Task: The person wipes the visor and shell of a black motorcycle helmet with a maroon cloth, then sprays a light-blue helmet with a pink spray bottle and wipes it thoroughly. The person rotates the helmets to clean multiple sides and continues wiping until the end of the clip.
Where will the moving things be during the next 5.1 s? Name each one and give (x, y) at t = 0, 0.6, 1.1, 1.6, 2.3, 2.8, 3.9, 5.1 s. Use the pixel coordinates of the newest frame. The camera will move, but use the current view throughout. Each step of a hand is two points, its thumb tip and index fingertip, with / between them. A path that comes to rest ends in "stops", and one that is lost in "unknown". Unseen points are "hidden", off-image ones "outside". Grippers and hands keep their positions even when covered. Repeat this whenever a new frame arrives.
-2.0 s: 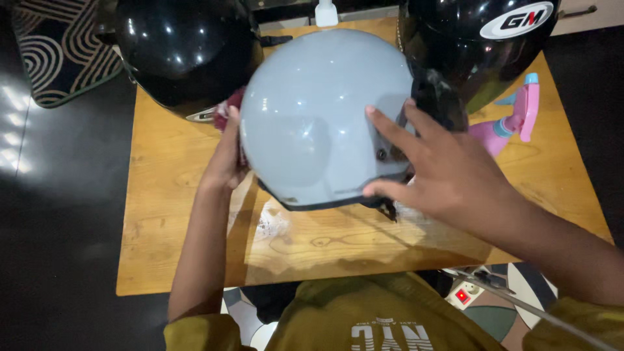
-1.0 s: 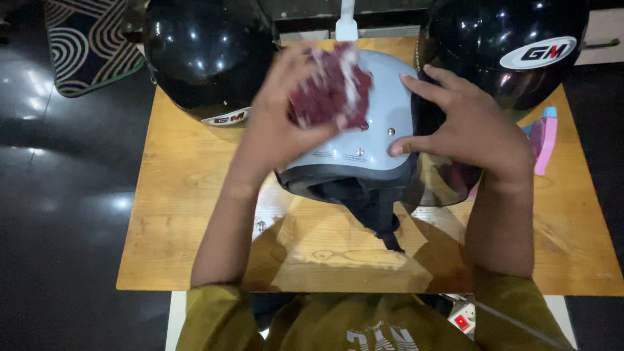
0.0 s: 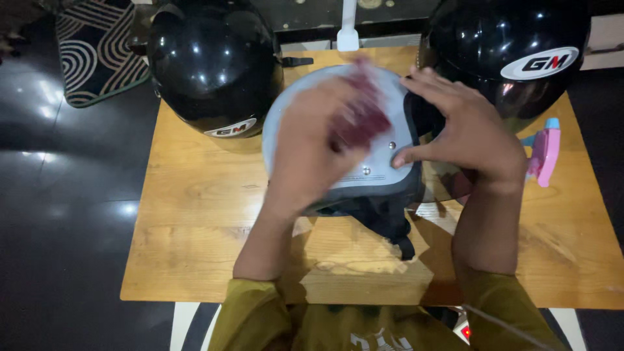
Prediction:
maroon patterned cloth: (359, 109) (363, 156) (333, 109) (314, 105) (365, 116) (384, 157) (334, 106) (335, 99)
left hand: (362, 147)/(350, 103) (362, 187)/(370, 143) (330, 136)/(326, 64) (327, 112)/(302, 27) (367, 155)/(364, 90) (376, 193)/(388, 139) (339, 144)/(340, 81) (336, 145)/(333, 86)
right hand: (397, 171)/(400, 78) (411, 115)/(417, 70) (414, 113)/(414, 68) (416, 114)/(417, 67) (410, 116)/(414, 70) (413, 121)/(415, 66) (407, 112)/(413, 69) (411, 105)/(414, 67)

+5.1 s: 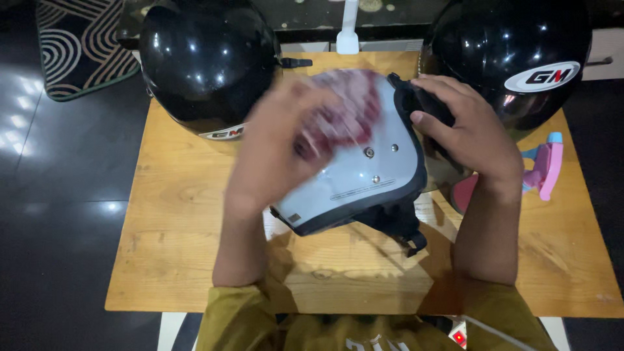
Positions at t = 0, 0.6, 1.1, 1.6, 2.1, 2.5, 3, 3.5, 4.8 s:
maroon patterned cloth: (338, 112) (372, 175) (377, 179) (367, 159) (345, 140) (371, 162) (383, 190) (361, 152) (319, 105)
left hand: (338, 157)/(337, 99) (344, 188)/(361, 160) (357, 195)/(361, 171) (372, 208)/(337, 168) (340, 159)/(328, 129) (360, 192)/(373, 141) (379, 214)/(384, 165) (350, 186)/(358, 141) (337, 127)/(318, 70)

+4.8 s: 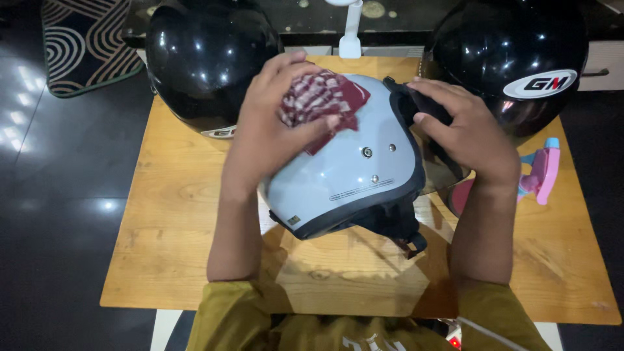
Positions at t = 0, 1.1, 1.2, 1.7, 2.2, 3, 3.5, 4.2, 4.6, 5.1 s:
maroon patterned cloth: (322, 104) (340, 120) (374, 166) (374, 170) (375, 161) (317, 97) (318, 95) (367, 161) (347, 129) (342, 116)
left hand: (339, 127)/(321, 70) (348, 156)/(347, 94) (360, 197)/(379, 156) (373, 210)/(391, 154) (378, 214)/(384, 131) (334, 133)/(325, 68) (328, 118)/(315, 55) (361, 203)/(382, 151) (349, 164)/(348, 101) (347, 153)/(342, 88)

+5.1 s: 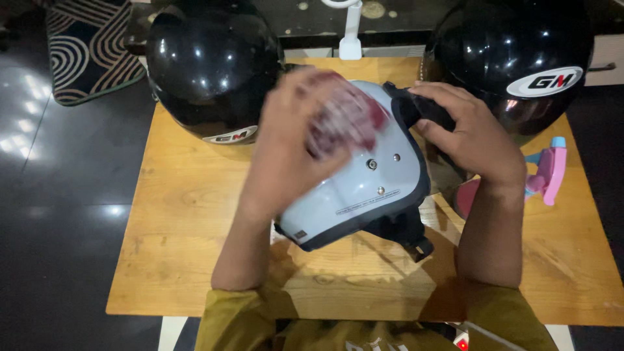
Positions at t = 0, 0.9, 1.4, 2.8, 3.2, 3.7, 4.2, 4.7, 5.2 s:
maroon patterned cloth: (341, 117) (316, 99) (312, 97) (299, 89) (350, 136) (335, 135) (342, 132) (337, 122) (352, 115)
left hand: (347, 154)/(340, 89) (312, 115)/(307, 62) (326, 122)/(302, 61) (317, 117)/(299, 48) (352, 181)/(367, 107) (335, 170)/(346, 102) (343, 172)/(351, 100) (340, 150)/(347, 82) (357, 151)/(347, 70)

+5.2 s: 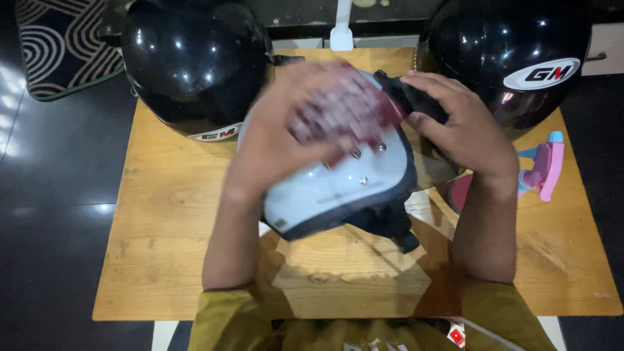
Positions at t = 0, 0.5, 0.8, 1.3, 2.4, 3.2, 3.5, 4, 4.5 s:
maroon patterned cloth: (343, 110) (340, 132) (327, 101) (319, 103) (350, 130) (297, 77) (397, 145) (376, 90) (368, 92)
left hand: (349, 147)/(337, 62) (344, 168)/(351, 91) (337, 138)/(305, 71) (320, 133)/(306, 67) (346, 169)/(342, 111) (313, 87)/(275, 36) (358, 204)/(332, 73) (338, 198)/(312, 89) (338, 197)/(305, 82)
right hand: (411, 121)/(407, 80) (411, 119)/(408, 77) (413, 118)/(409, 76) (412, 116)/(409, 76) (415, 120)/(410, 78) (393, 146)/(414, 63) (386, 188)/(383, 91) (392, 132)/(352, 67) (358, 136)/(345, 91)

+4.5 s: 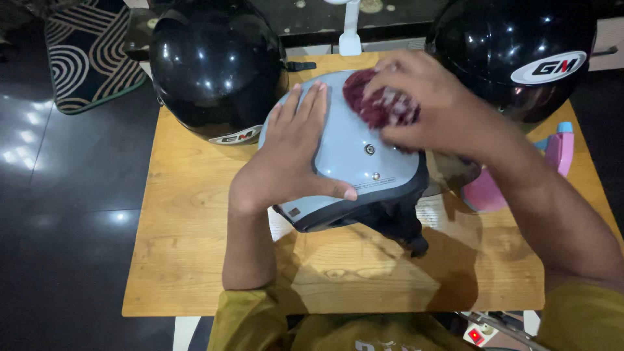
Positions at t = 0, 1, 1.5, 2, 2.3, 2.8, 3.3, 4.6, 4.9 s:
light-blue motorcycle helmet: (345, 149) (345, 152) (344, 153) (343, 153) (345, 152) (352, 155) (356, 157) stops
maroon patterned cloth: (380, 100) (365, 125) (369, 134) (362, 140) (377, 89) (369, 130) (371, 151) (376, 139) (384, 134)
left hand: (352, 204)/(317, 91) (351, 210)/(325, 99) (353, 207)/(325, 94) (352, 212)/(323, 93) (355, 210)/(317, 88) (340, 212)/(312, 96) (341, 218)/(320, 104) (342, 219)/(321, 110) (341, 220)/(321, 111)
right hand: (371, 143)/(357, 100) (379, 152)/(351, 98) (363, 172)/(371, 85) (397, 153)/(343, 133) (398, 121)/(361, 119) (365, 170)/(389, 154) (366, 177)/(372, 103) (383, 173)/(357, 120) (387, 177)/(363, 119)

